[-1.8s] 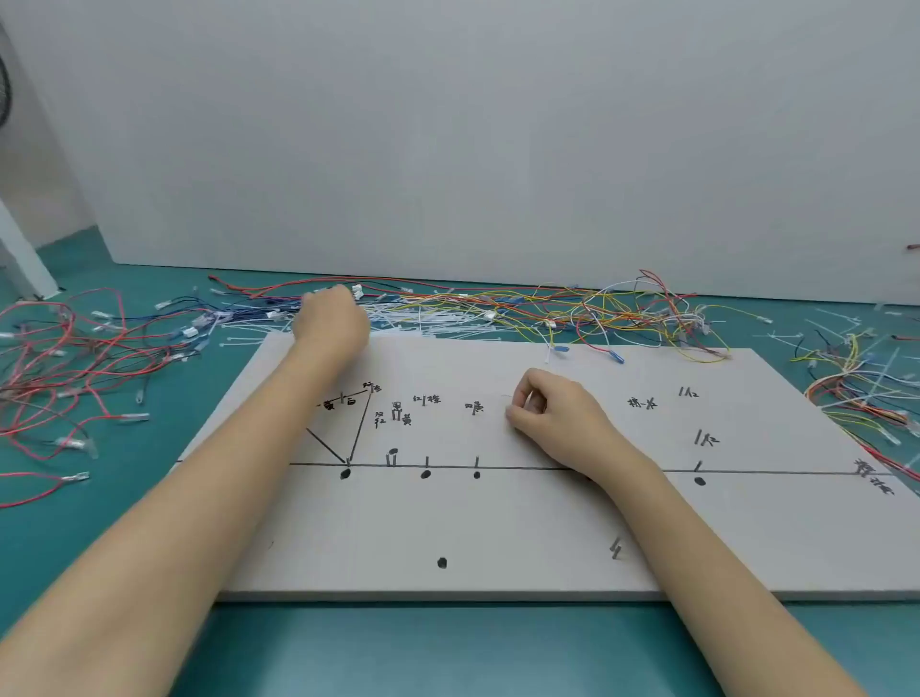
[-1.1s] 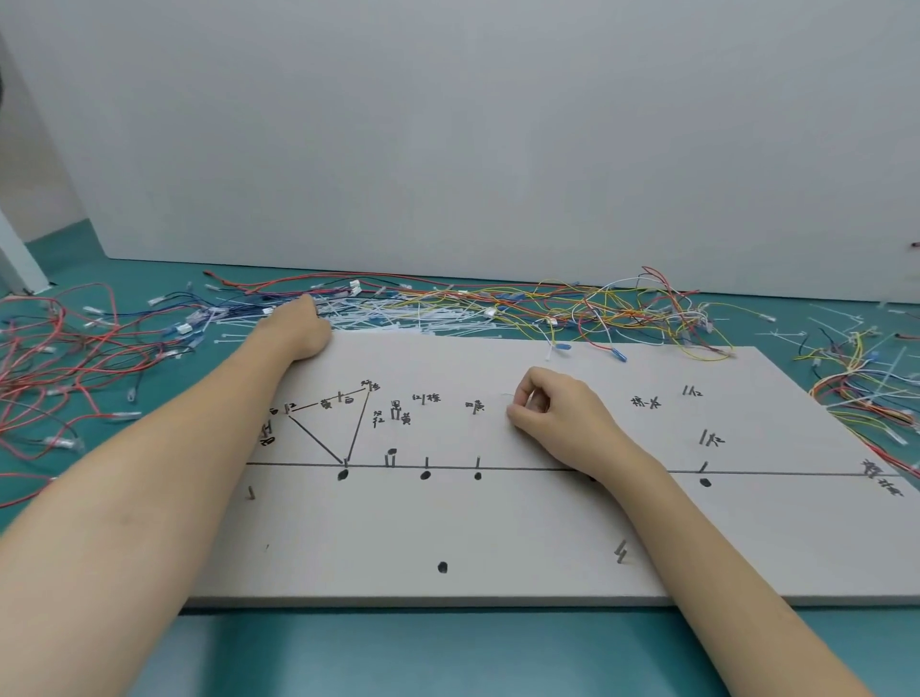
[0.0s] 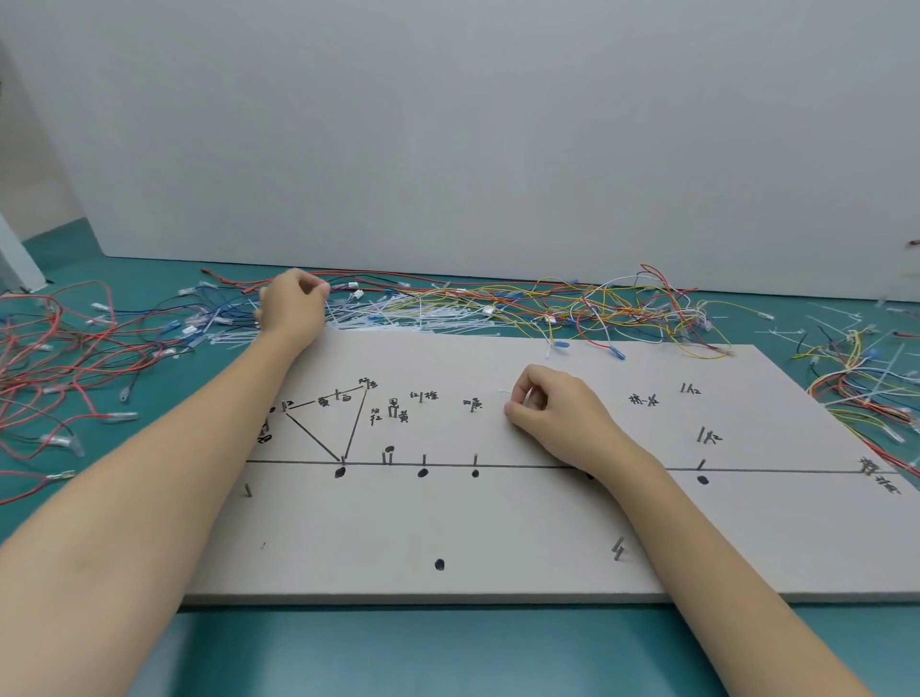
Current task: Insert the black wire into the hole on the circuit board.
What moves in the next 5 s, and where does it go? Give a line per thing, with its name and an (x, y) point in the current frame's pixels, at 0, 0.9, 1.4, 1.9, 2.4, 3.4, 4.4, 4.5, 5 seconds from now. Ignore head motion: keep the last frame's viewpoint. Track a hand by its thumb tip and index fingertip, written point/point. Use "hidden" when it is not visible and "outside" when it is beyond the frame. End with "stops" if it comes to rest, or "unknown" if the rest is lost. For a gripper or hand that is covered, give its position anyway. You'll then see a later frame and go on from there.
black wire with clear terminals: (319, 285) (384, 238) (444, 404) (426, 383) (413, 386) (382, 458) (393, 435) (392, 437) (388, 466)
left hand: (323, 282)/(323, 287) (358, 221)/(371, 226) (453, 335)/(441, 342) (433, 317)/(415, 324) (419, 323)/(410, 332) (412, 404)/(413, 395) stops
right hand: (511, 404)/(517, 407) (513, 406)/(517, 409) (507, 393)/(511, 405) (404, 435)/(423, 413) (416, 439)/(391, 437) (375, 515)/(353, 509) (405, 477)/(393, 482) (405, 481)/(392, 486) (394, 526)/(379, 534)

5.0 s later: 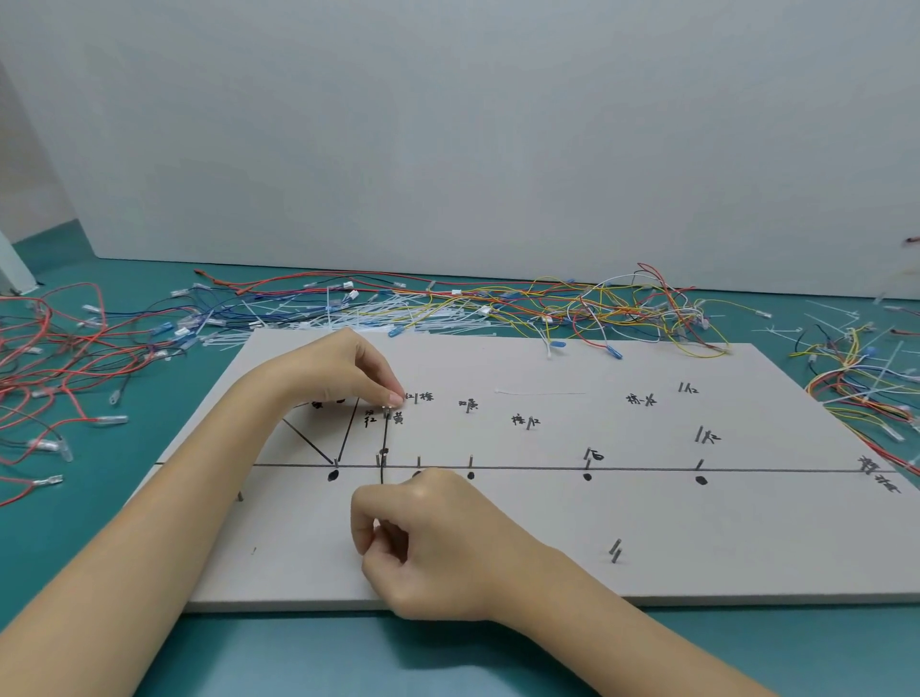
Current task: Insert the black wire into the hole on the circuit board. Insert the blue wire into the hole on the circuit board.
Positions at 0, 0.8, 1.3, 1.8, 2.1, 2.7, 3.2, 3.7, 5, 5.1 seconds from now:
black wire with clear terminals: (382, 469) (390, 493) (384, 481) (385, 478) (385, 478) (384, 478) (384, 477) (385, 479) (391, 493) (391, 493)
blue wire pair with white connector: hidden hidden hidden (298, 293) (298, 293) (300, 288) (281, 238) (268, 222) (322, 334) (316, 336)
left hand: (403, 405)/(406, 397) (374, 362)/(380, 364) (379, 359)/(381, 356) (307, 321)/(292, 308) (297, 313)/(285, 319) (302, 308)/(289, 290) (300, 305)/(263, 254) (285, 217)/(231, 157) (357, 390)/(345, 385) (354, 393)/(331, 390)
right hand: (387, 530)/(372, 538) (365, 494)/(352, 476) (385, 481)/(376, 453) (388, 475)/(370, 442) (388, 475)/(370, 442) (388, 474)/(368, 439) (387, 473)/(369, 439) (388, 474)/(368, 436) (478, 395)/(478, 400) (474, 394)/(477, 400)

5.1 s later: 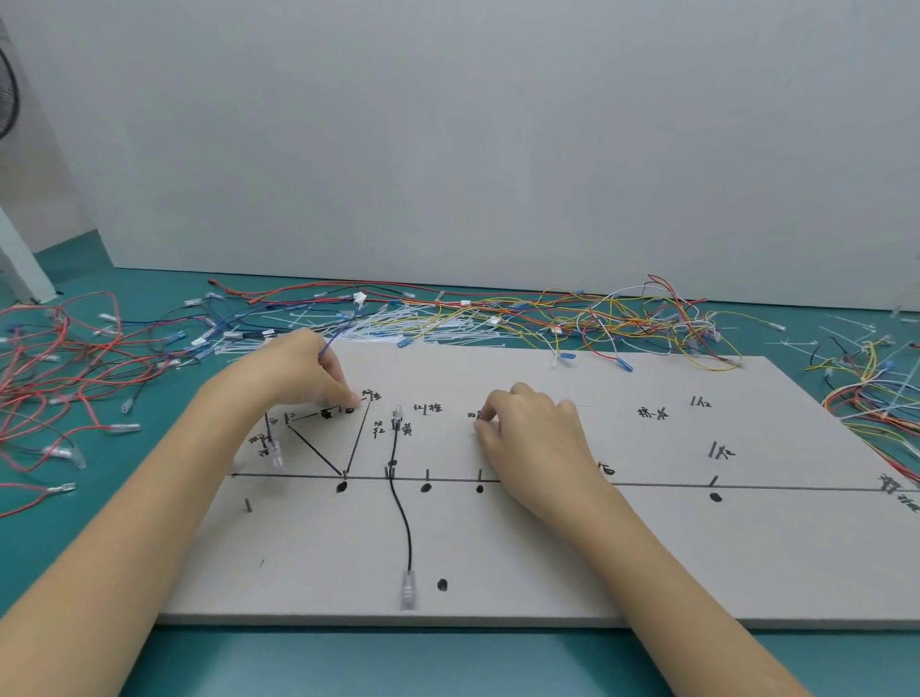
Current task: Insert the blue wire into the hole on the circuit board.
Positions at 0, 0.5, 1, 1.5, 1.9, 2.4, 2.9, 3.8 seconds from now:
blue wire pair with white connector: (326, 346) (337, 355) (343, 355) (344, 358) (344, 358) (349, 381) (350, 381) (432, 383)
white marked wiring board: (523, 470) (523, 470) (523, 470) (523, 470) (523, 470) (523, 471) (522, 471) (620, 481)
left hand: (362, 403)/(341, 400) (342, 411)/(339, 407) (341, 410)/(337, 407) (343, 409)/(338, 405) (344, 410)/(339, 408) (351, 395)/(327, 420) (348, 393)/(322, 408) (428, 390)/(407, 410)
right hand: (483, 406)/(486, 412) (480, 401)/(481, 404) (491, 416)/(482, 418) (492, 413)/(483, 419) (492, 416)/(479, 408) (485, 420)/(481, 413) (486, 406)/(493, 417) (572, 416)/(572, 427)

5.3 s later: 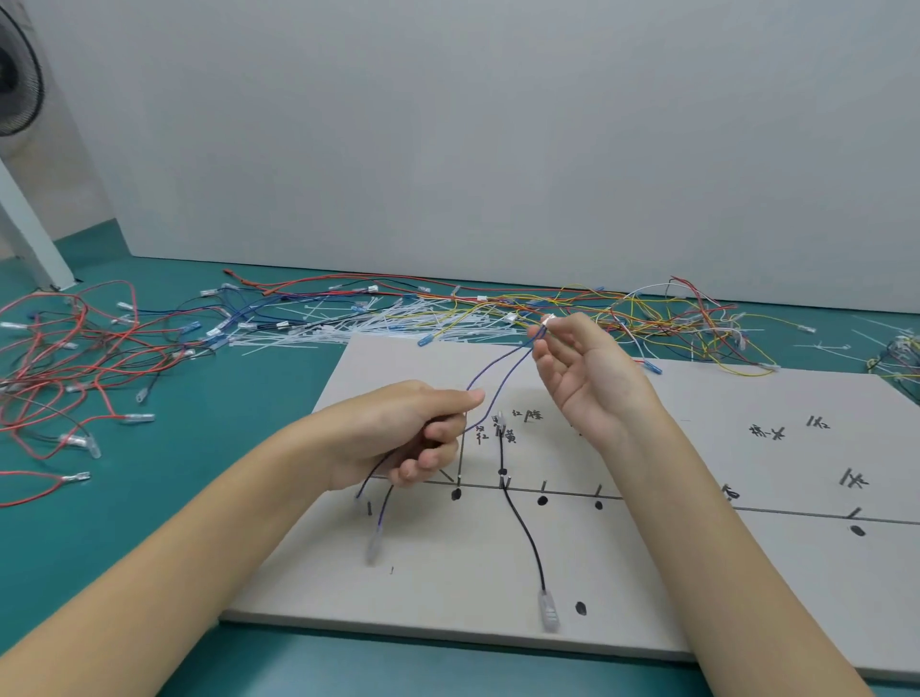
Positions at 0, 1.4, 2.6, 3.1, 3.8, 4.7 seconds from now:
blue wire pair with white connector: (474, 402) (447, 452) (443, 474) (465, 481) (469, 485) (462, 493)
left hand: (487, 389)/(431, 427) (409, 493)/(402, 503) (424, 510)/(399, 501) (451, 515)/(428, 520) (441, 510)/(435, 519) (447, 533)/(446, 537)
right hand: (543, 321)/(545, 324) (494, 356)/(486, 362) (466, 380)/(464, 380) (481, 379)/(466, 377) (465, 407)/(463, 380) (447, 429)/(489, 418)

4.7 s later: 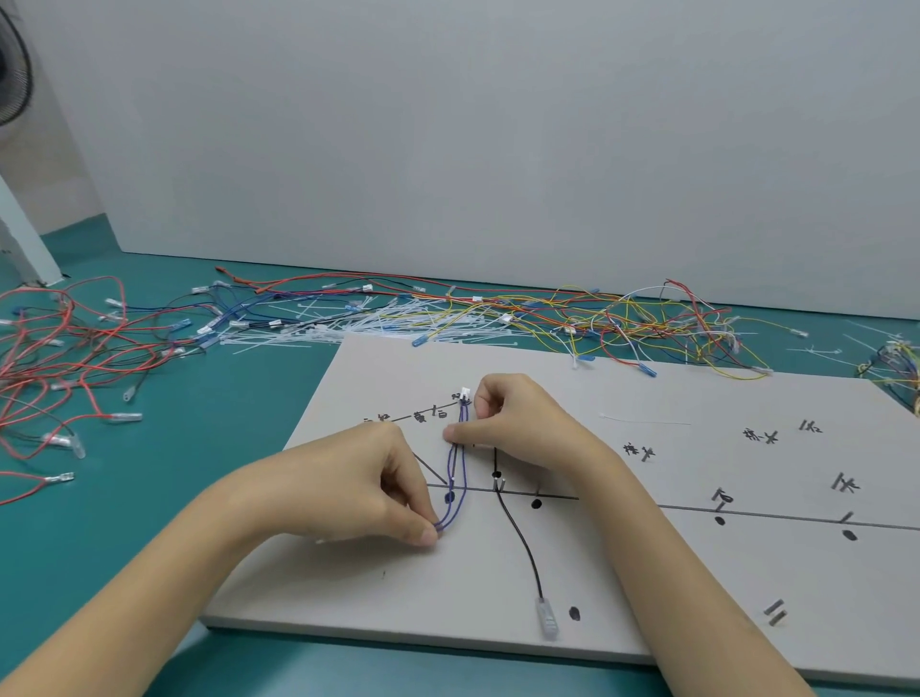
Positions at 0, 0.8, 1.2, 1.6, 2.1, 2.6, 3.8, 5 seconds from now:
left hand: (441, 537)/(439, 540) (443, 540)/(430, 546) (429, 532)/(415, 539) (401, 494)/(389, 502) (357, 428)/(365, 433) (363, 426)/(365, 436) (398, 411)/(402, 420) (413, 324)/(414, 332)
right hand: (442, 430)/(483, 420) (435, 459)/(478, 459) (446, 475)/(458, 464) (444, 476)/(455, 461) (444, 478)/(456, 458) (445, 478)/(455, 456) (467, 387)/(484, 412) (471, 397)/(477, 410)

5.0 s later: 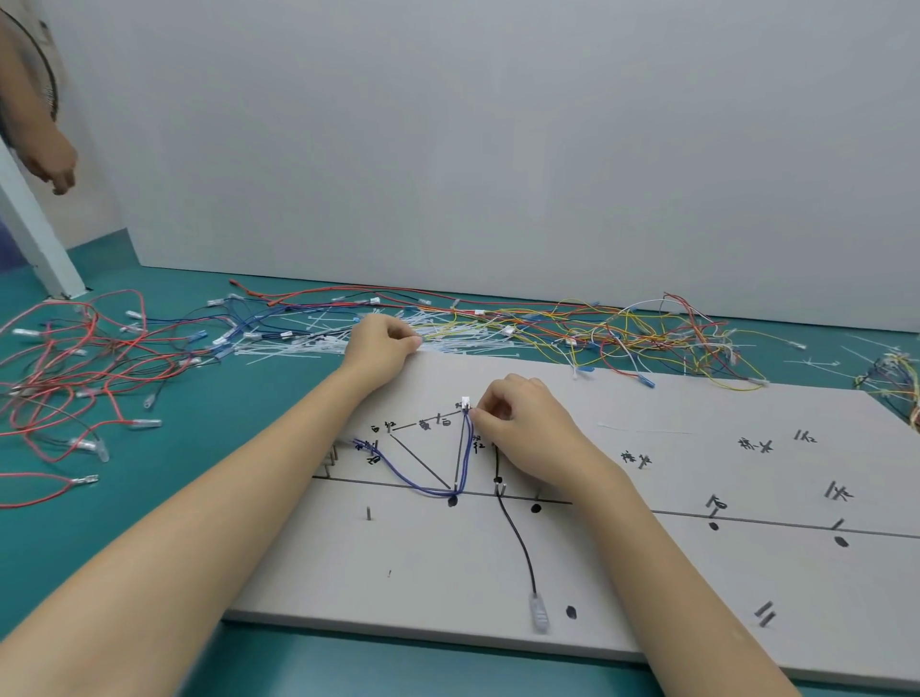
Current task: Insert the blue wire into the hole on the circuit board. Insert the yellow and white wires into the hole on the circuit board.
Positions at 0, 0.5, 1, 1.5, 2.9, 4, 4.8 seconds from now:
yellow and white wire pair: (474, 322) (464, 276) (417, 271) (429, 296) (501, 366) (556, 349) (561, 363)
left hand: (419, 336)/(419, 343) (413, 299)/(416, 296) (365, 290)/(365, 282) (378, 312)/(373, 304) (475, 355)/(491, 361) (466, 341)/(471, 339) (448, 317)/(456, 322)
right hand: (473, 405)/(480, 418) (476, 407)/(478, 419) (477, 406)/(480, 417) (480, 407)/(479, 416) (538, 347)/(513, 362) (582, 335)/(553, 342) (586, 340)/(561, 350)

